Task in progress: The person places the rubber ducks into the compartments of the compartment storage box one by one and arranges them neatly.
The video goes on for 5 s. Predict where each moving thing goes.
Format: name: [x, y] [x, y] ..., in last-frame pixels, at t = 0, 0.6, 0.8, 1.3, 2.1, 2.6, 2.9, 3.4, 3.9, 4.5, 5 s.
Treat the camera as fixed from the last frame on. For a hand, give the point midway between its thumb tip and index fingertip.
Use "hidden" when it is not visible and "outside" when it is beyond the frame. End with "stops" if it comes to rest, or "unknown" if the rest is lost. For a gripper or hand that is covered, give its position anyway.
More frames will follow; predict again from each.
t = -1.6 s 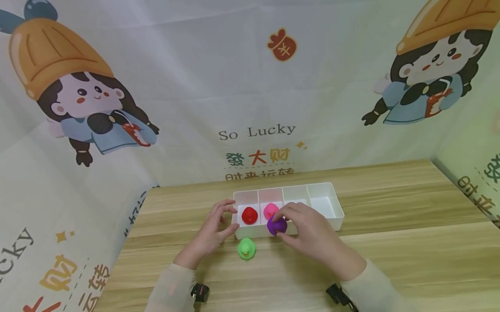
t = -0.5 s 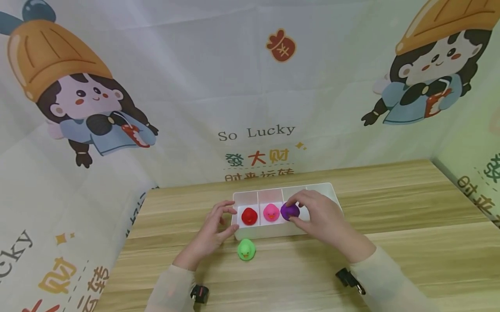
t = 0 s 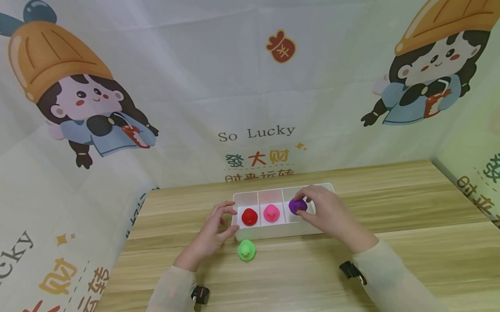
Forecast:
right hand: [287, 204] [285, 203] [285, 203] [285, 205] [285, 207] [285, 208] [283, 207] [282, 205] [280, 206] [269, 214] [254, 229]

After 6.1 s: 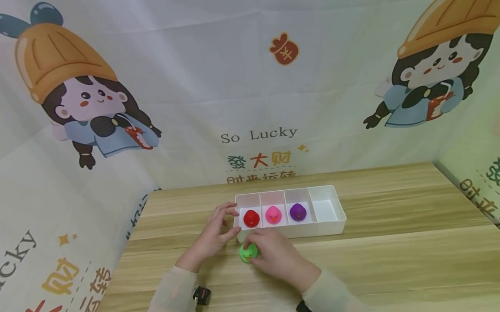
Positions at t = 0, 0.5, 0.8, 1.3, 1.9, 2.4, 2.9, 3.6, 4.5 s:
green rubber duck: [248, 252] [248, 252] [248, 252] [252, 253] [255, 253] [258, 251] [264, 242] [277, 228] [304, 213]
right hand: [241, 247] [239, 248] [239, 248] [243, 247] [245, 248] [248, 246] [254, 239] [269, 224] [293, 211]

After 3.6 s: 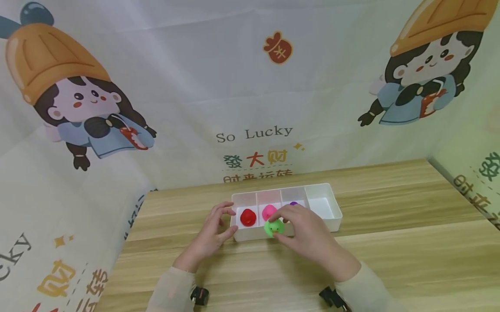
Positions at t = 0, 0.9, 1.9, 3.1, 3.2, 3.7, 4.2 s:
green rubber duck: [273, 227] [300, 211] [316, 207] [321, 205] stops
right hand: [265, 223] [289, 209] [304, 205] [310, 203] stops

